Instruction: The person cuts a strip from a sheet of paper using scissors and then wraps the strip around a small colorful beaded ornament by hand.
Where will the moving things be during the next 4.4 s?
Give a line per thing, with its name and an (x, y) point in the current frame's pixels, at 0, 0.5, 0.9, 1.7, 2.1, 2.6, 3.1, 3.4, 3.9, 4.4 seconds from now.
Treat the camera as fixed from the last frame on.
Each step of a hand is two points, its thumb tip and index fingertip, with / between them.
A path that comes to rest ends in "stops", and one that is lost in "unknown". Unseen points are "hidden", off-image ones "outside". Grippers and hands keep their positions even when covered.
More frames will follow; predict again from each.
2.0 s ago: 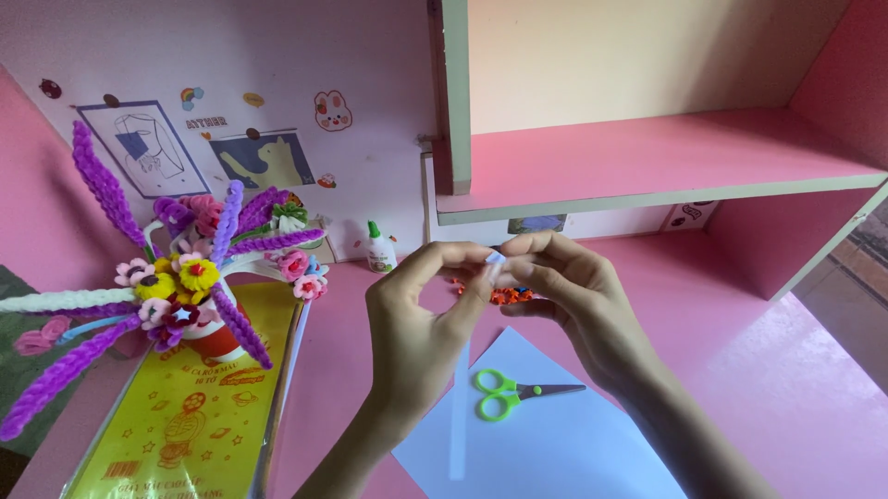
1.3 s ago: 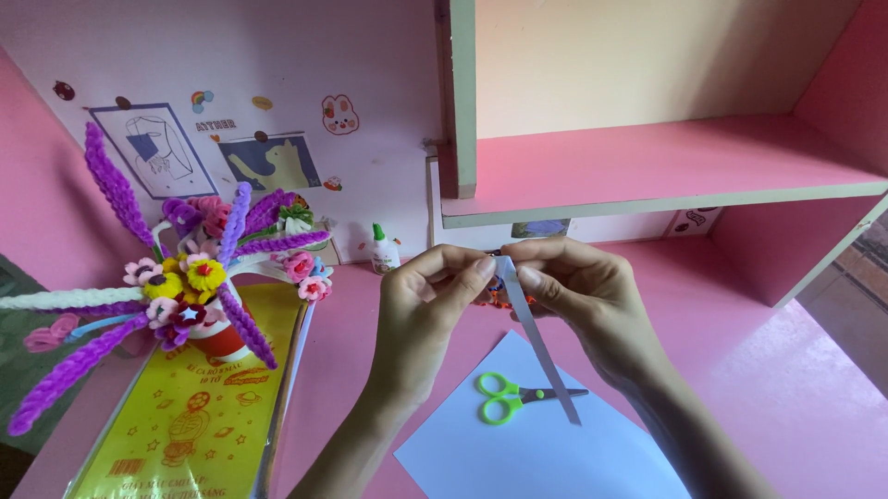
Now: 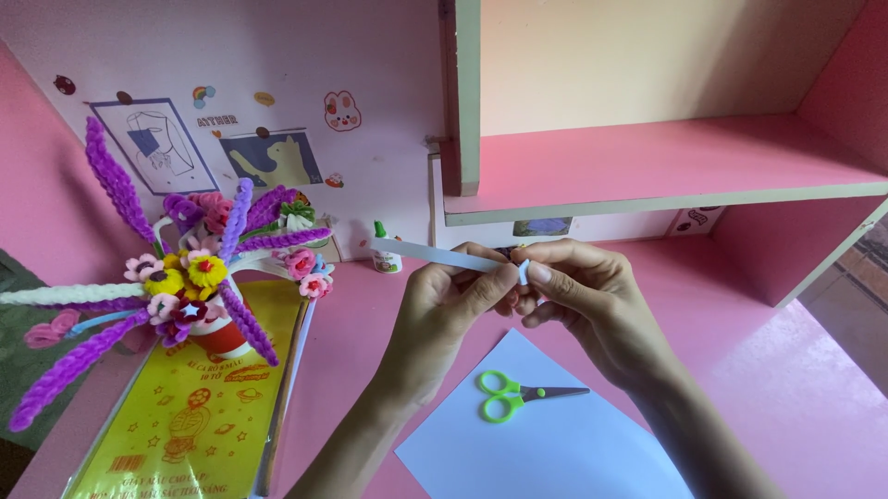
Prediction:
white paper strip: (455, 258) (437, 284) (435, 288) (442, 285) (450, 285) (451, 284) (450, 271) (454, 267) (470, 260) (456, 278)
left hand: (512, 271)/(519, 282) (513, 274)/(518, 281) (505, 266)/(515, 271) (508, 266)/(519, 275) (516, 273)/(522, 276) (520, 279)/(523, 263) (508, 272)/(513, 261) (504, 268)/(520, 263) (512, 270)/(527, 265) (505, 265)/(515, 255)

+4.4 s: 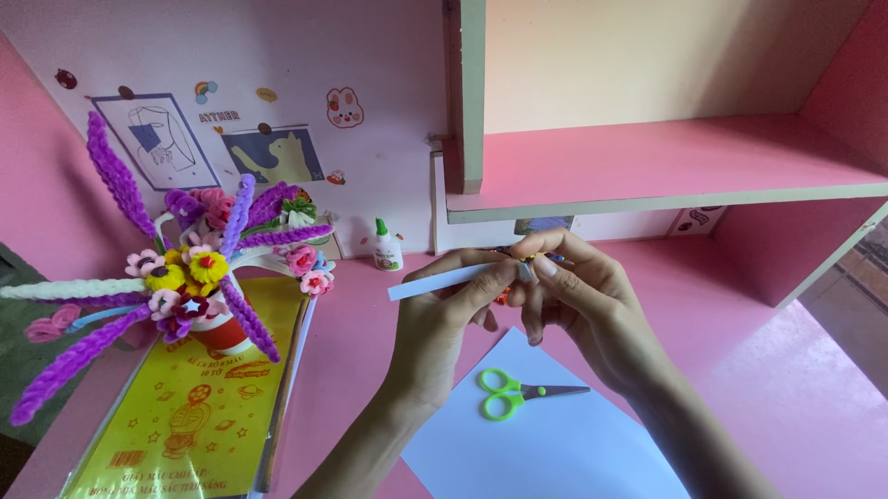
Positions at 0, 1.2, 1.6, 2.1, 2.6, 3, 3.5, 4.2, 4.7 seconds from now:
white paper strip: (458, 277) (469, 261) (449, 215) (472, 223) (481, 223) (478, 224) (485, 232) (500, 230) (491, 225)
left hand: (507, 265)/(517, 254) (520, 266)/(517, 252) (509, 210)/(503, 212) (506, 225)/(526, 257) (512, 230)/(521, 252) (508, 221)/(521, 238) (505, 220)/(527, 233) (526, 238)/(536, 255) (511, 226)/(520, 227)
right hand: (541, 261)/(513, 249) (526, 261)/(508, 256) (511, 224)/(492, 203) (534, 237)/(507, 227) (532, 241)/(509, 217) (542, 228)/(509, 213) (545, 222)/(523, 214) (537, 227)/(512, 225) (543, 227)/(510, 211)

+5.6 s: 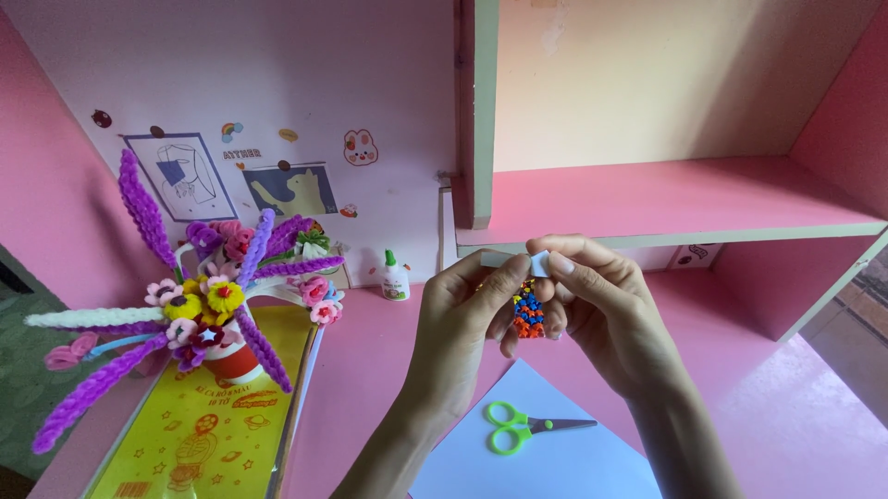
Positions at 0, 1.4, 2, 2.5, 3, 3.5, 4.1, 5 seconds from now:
left hand: (522, 262)/(538, 280) (529, 269)/(532, 294) (526, 259)/(531, 277) (526, 272)/(531, 263) (513, 263)/(522, 261) (506, 259)/(517, 264) (503, 263)/(512, 255) (510, 262)/(520, 262)
right hand: (557, 262)/(530, 247) (551, 262)/(534, 276) (543, 268)/(524, 250) (556, 262)/(535, 232) (514, 272)/(521, 249) (517, 278)/(516, 242) (525, 269)/(522, 242) (524, 271)/(526, 242)

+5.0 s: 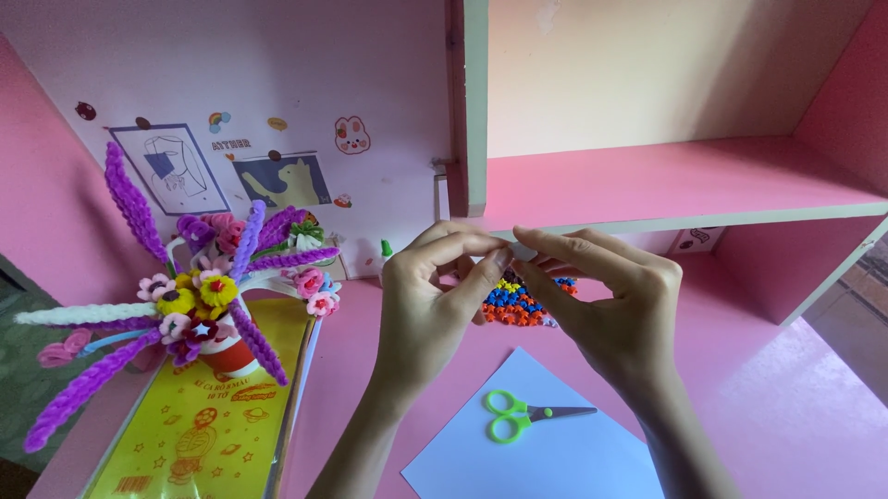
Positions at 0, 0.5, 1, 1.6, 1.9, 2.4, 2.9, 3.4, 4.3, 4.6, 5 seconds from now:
left hand: (504, 252)/(514, 251) (496, 258)/(507, 262) (496, 261)/(505, 268) (496, 258)/(503, 265) (497, 257)/(502, 261) (498, 258)/(512, 253) (500, 258)/(507, 260) (501, 258)/(515, 257) (498, 260)/(505, 264) (498, 261)/(505, 268) (493, 263)/(503, 271)
right hand: (519, 260)/(520, 231) (513, 264)/(520, 239) (507, 270)/(516, 239) (514, 261)/(515, 241) (511, 256)/(508, 243) (522, 255)/(520, 236) (520, 256)/(519, 242) (521, 256)/(525, 240) (508, 263)/(521, 243) (511, 272)/(510, 246) (504, 271)/(514, 251)

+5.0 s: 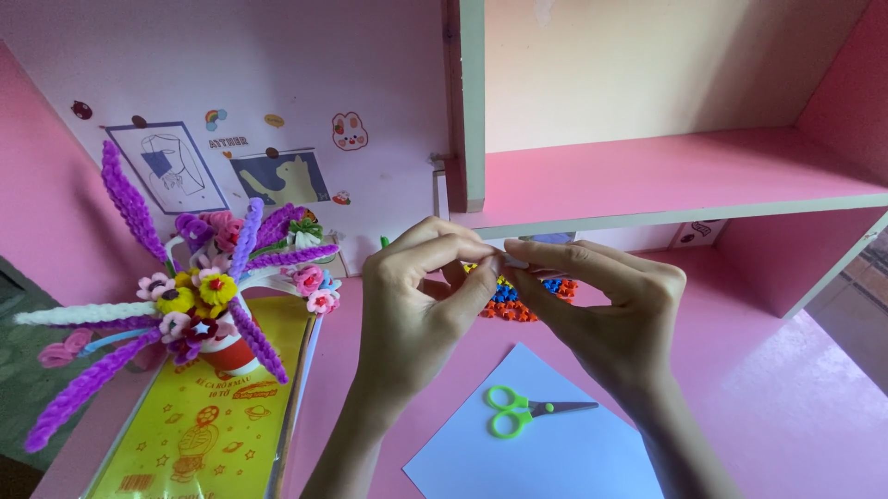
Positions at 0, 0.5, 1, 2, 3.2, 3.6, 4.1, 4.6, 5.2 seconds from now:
white paper strip: (512, 261) (503, 270) (512, 271) (511, 278) (523, 261) (527, 250) (546, 248) (545, 255) (517, 238)
left hand: (492, 259)/(502, 267) (495, 266)/(503, 281) (498, 269)/(517, 252) (504, 299)/(517, 280) (495, 255)/(504, 270) (510, 245)/(512, 249) (524, 238)/(525, 251) (513, 240)/(517, 259) (501, 236)/(500, 244)
right hand: (504, 267)/(513, 247) (501, 283)/(505, 256) (507, 283)/(505, 247) (503, 288)/(512, 262) (510, 278)/(516, 244) (518, 269)/(511, 227) (542, 264)/(533, 224) (537, 271)/(520, 240) (520, 253)/(506, 222)

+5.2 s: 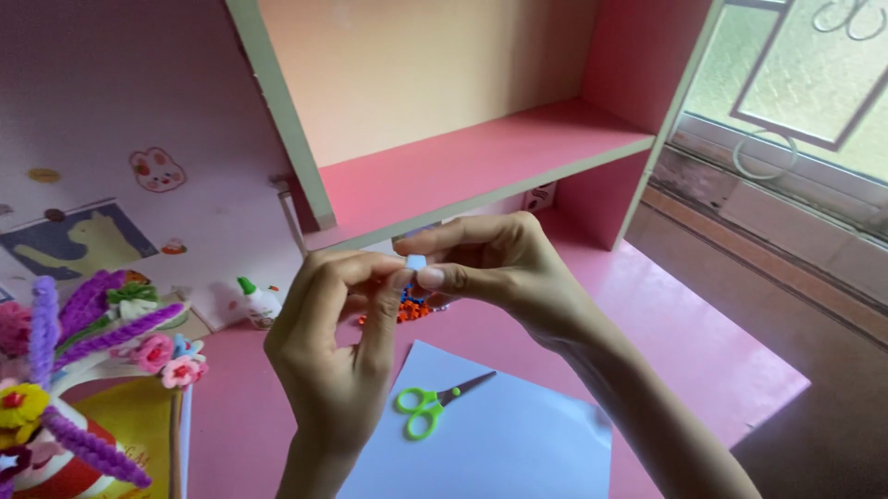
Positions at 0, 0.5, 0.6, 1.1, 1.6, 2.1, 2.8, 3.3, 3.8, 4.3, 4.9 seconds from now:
white paper strip: (415, 263) (441, 296) (445, 295) (468, 291) (461, 306) (472, 300) (472, 308) hidden hidden hidden hidden
green-handled scissors: (440, 399) (440, 399) (440, 399) (440, 399) (440, 399) (440, 399) (440, 399) (440, 399) (440, 399) (490, 427) (535, 424)
white sheet of paper: (479, 441) (479, 441) (479, 441) (479, 441) (479, 441) (479, 441) (479, 441) (479, 441) (479, 441) (530, 471) (525, 459)
left hand: (396, 267)/(398, 275) (414, 304)/(427, 313) (418, 308)/(432, 315) (453, 307)/(458, 300) (436, 321)/(449, 325) (463, 312)/(460, 314) (464, 317)/(457, 313) (466, 321)/(455, 331) (447, 399)/(460, 412) (455, 418)/(462, 394) (459, 355)/(422, 363)
right hand: (422, 278)/(400, 245) (443, 311)/(419, 287) (451, 313)/(422, 275) (474, 298)/(460, 278) (465, 312)/(450, 286) (479, 310)/(470, 287) (478, 320)/(463, 306) (502, 305)/(491, 299) (500, 291)/(500, 269) (465, 373)/(467, 359) (488, 368)/(466, 345)

